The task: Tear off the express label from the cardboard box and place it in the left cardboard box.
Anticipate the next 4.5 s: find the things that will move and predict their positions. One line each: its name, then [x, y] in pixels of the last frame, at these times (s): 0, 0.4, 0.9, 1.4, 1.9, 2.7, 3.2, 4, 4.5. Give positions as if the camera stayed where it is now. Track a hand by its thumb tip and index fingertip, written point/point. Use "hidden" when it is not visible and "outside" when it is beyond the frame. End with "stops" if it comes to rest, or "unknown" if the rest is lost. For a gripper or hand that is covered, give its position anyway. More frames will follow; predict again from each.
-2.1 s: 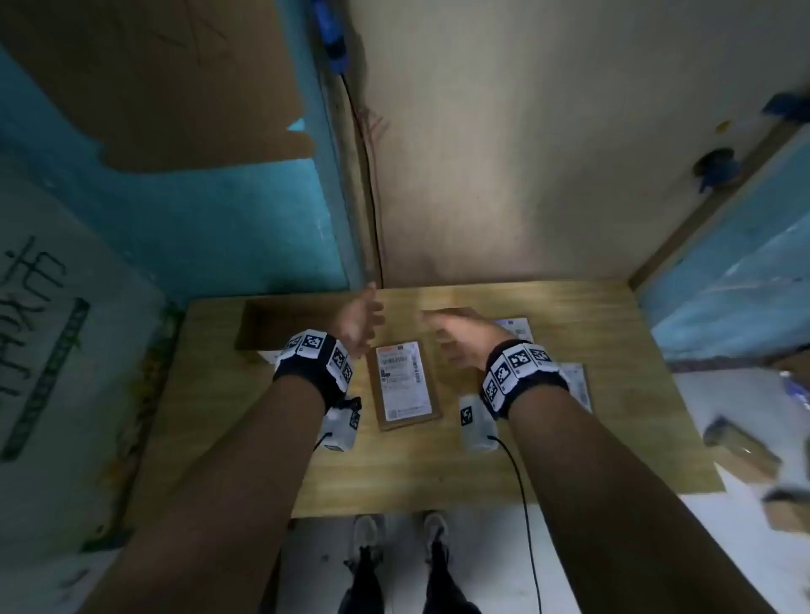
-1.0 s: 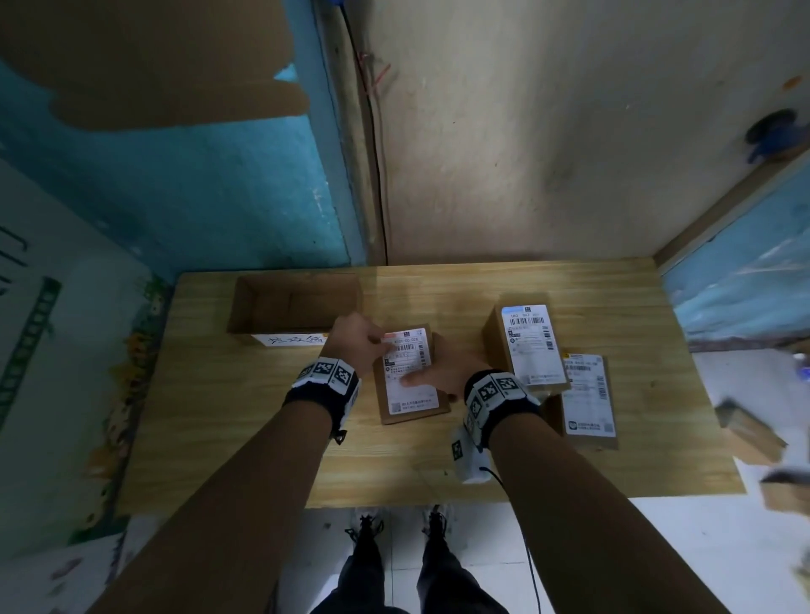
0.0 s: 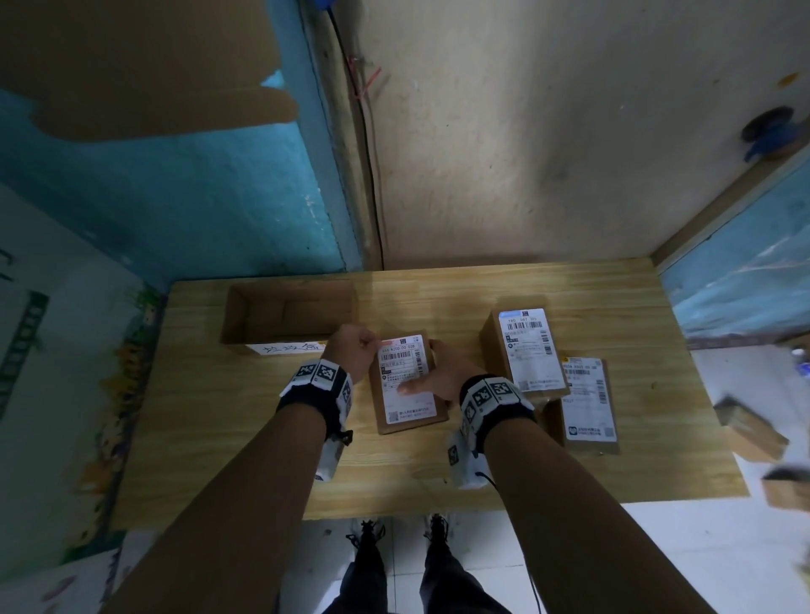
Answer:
flat brown cardboard box: [408, 382] [409, 383] [405, 371] [401, 361] [407, 328] [413, 354] [411, 356] [410, 356] [406, 361]
white express label with red corner: [406, 379] [406, 379] [406, 379] [398, 356] [404, 324] [410, 351] [409, 354] [406, 347] [399, 349]
left hand: [379, 338]/[379, 345] [391, 344]/[387, 353] [379, 331]/[383, 337] [381, 328]/[382, 320] [379, 293]/[385, 286] [401, 319]/[402, 322] [400, 325]/[399, 328] [389, 308]/[393, 316] [393, 334]/[386, 317]
right hand: [404, 393]/[418, 353] [395, 395]/[406, 362] [399, 374]/[420, 362] [397, 347]/[413, 350] [411, 316]/[419, 321] [415, 342]/[421, 343] [416, 345]/[422, 350] [412, 336]/[433, 351] [405, 336]/[423, 339]

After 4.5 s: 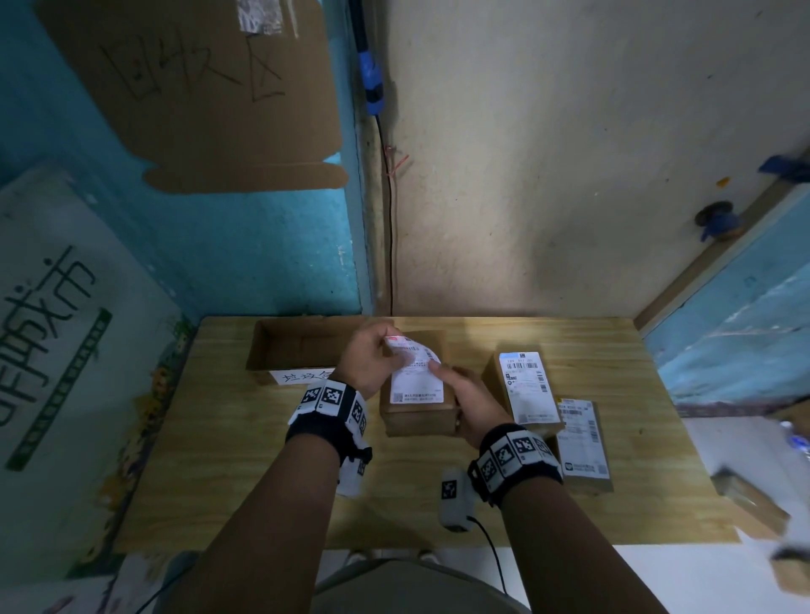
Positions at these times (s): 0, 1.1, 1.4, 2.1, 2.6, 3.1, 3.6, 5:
flat brown cardboard box: [419, 386] [422, 377] [427, 379] [423, 395] [421, 411] [413, 426] stops
white express label with red corner: [415, 372] [420, 361] [422, 363] [400, 335] [391, 343] [397, 357] [384, 359] [317, 334]
left hand: [410, 359]/[406, 344] [415, 346]/[404, 344] [411, 354]/[402, 349] [386, 333]/[382, 322] [375, 355]/[372, 336] [358, 353]/[376, 347] [360, 367]/[333, 339] [275, 326]/[270, 321]
right hand: [421, 361]/[433, 371] [438, 342]/[421, 370] [442, 340]/[442, 368] [431, 359]/[443, 386] [429, 398]/[449, 411] [443, 369]/[440, 375] [420, 356]/[414, 368] [342, 329]/[343, 331]

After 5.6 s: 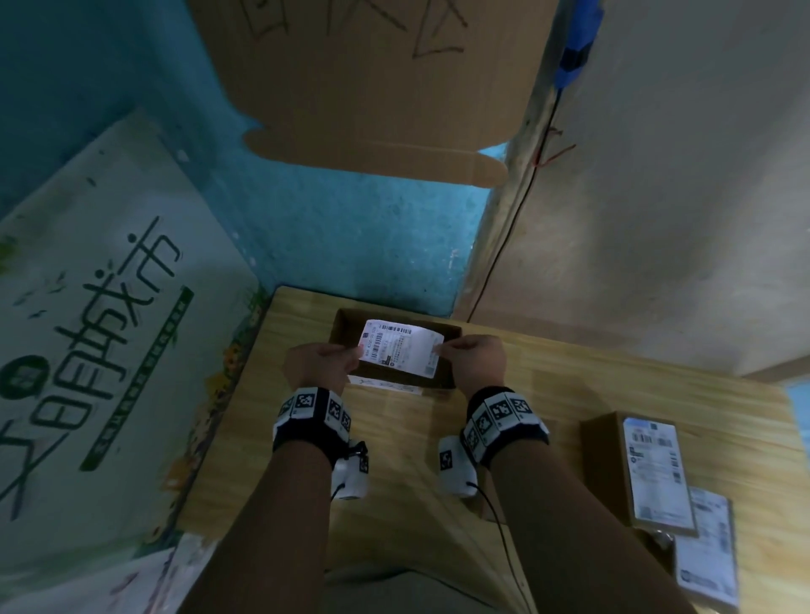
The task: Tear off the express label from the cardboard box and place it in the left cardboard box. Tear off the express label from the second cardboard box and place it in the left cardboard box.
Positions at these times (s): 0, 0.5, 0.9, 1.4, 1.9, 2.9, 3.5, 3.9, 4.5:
flat brown cardboard box: [486, 496] [486, 496] [486, 496] [486, 496] [486, 496] [467, 467] [411, 478] [414, 480] [418, 481]
white express label with red corner: [401, 348] [421, 337] [411, 358] stops
left hand: [367, 348]/[353, 351] [366, 345]/[353, 345] [368, 351]/[354, 349] [385, 349]/[372, 345] [469, 374]/[459, 358] [447, 440]/[448, 432] [389, 435]/[388, 438] [443, 410]/[441, 390] [581, 458]/[609, 473]
right hand: [437, 348]/[438, 349] [428, 344]/[426, 344] [422, 351]/[437, 355] [459, 355]/[467, 361] [537, 389]/[547, 397] [506, 447]/[507, 465] [439, 453]/[449, 478] [514, 415]/[501, 425] [648, 463]/[645, 440]

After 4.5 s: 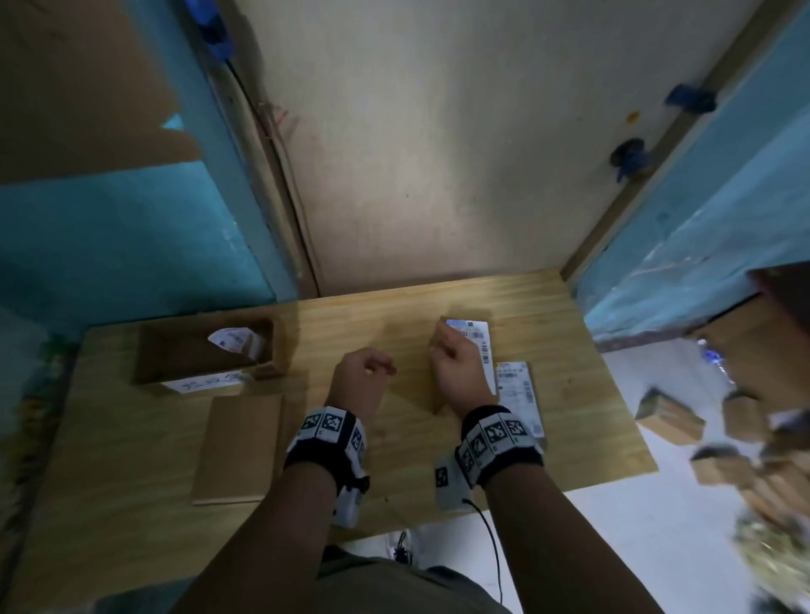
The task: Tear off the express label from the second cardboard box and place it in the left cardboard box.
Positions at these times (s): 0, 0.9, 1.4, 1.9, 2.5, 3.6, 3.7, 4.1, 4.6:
tall brown cardboard box: [466, 357] [465, 356] [386, 374] [387, 379] [389, 378] [390, 382] [391, 382] [385, 383] [394, 380]
white express label with blue corner: [472, 353] [468, 347] [387, 365] [386, 368] [390, 368] [389, 376] [391, 378] [386, 379] [387, 368]
left hand: [379, 367]/[397, 369] [379, 374]/[401, 379] [374, 373]/[368, 334] [374, 361]/[371, 348] [368, 345]/[372, 348] [376, 373]/[382, 359] [376, 375]/[382, 364] [385, 377]/[383, 364] [357, 353]/[357, 345]
right hand: [431, 350]/[419, 333] [438, 367]/[494, 327] [371, 378]/[415, 338] [357, 400]/[417, 352] [357, 399]/[417, 352] [366, 403]/[413, 356] [369, 404]/[408, 373] [354, 402]/[397, 377] [375, 407]/[421, 371]

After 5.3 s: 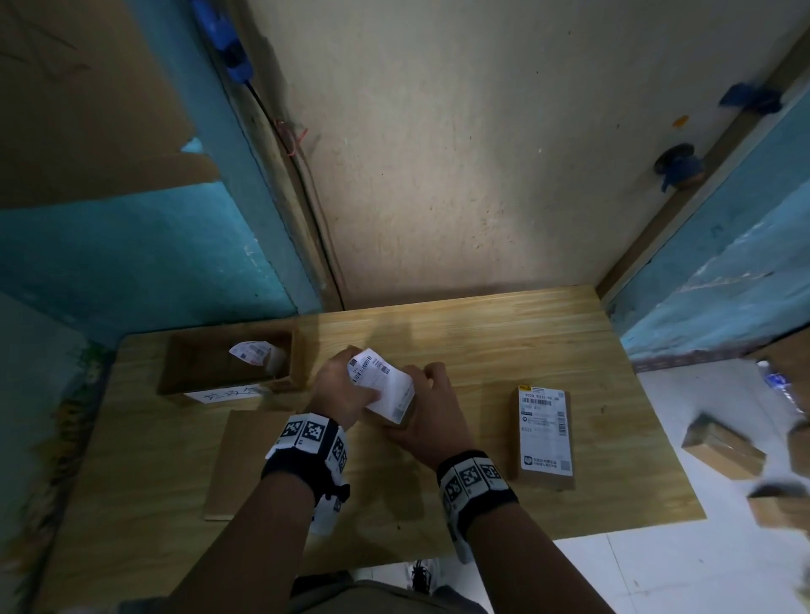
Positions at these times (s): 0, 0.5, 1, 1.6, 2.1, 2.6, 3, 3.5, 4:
tall brown cardboard box: [394, 408] [387, 404] [374, 389] [370, 382] stops
white express label with blue corner: [382, 385] [390, 373] [344, 348] [332, 357] [291, 357] [238, 352] [226, 352] [201, 358] [191, 361]
left hand: [379, 395]/[367, 366] [388, 340]/[392, 358] [338, 358]/[337, 342] [318, 359]/[321, 349] [246, 373]/[228, 368] [196, 371]/[178, 370] [181, 374]/[140, 365] [177, 364]/[162, 369] [181, 369]/[167, 372]
right hand: [380, 426]/[400, 376] [385, 421]/[404, 376] [381, 426]/[407, 371] [370, 363]/[367, 354] [331, 349]/[328, 348] [276, 338]/[274, 339] [261, 331]/[261, 330] [254, 336]/[252, 341] [269, 339]/[268, 341]

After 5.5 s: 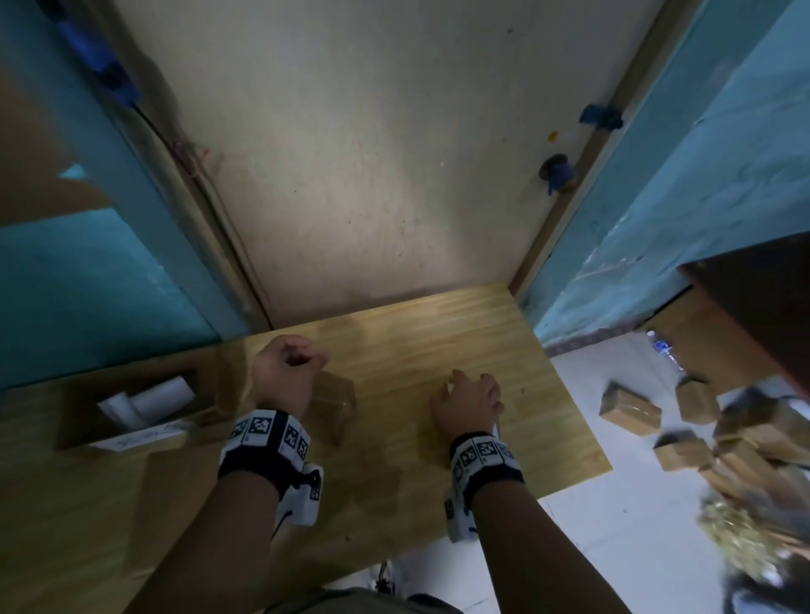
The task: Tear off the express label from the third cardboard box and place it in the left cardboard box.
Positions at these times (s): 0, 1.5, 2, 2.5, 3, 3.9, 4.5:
cardboard box with yellow-cornered label: [470, 415] [318, 367] [321, 371] [324, 377] [326, 374] [351, 383] [333, 380]
left hand: [327, 354]/[311, 345] [307, 351]/[297, 329] [290, 346]/[286, 324] [271, 338]/[277, 339] [275, 342]/[277, 337] [302, 356]/[296, 357] [269, 350]/[277, 354]
right hand: [442, 400]/[453, 378] [291, 373]/[331, 305] [296, 376]/[316, 376] [296, 386]/[327, 378] [296, 384]/[328, 375] [323, 393]/[355, 381] [296, 392]/[329, 387]

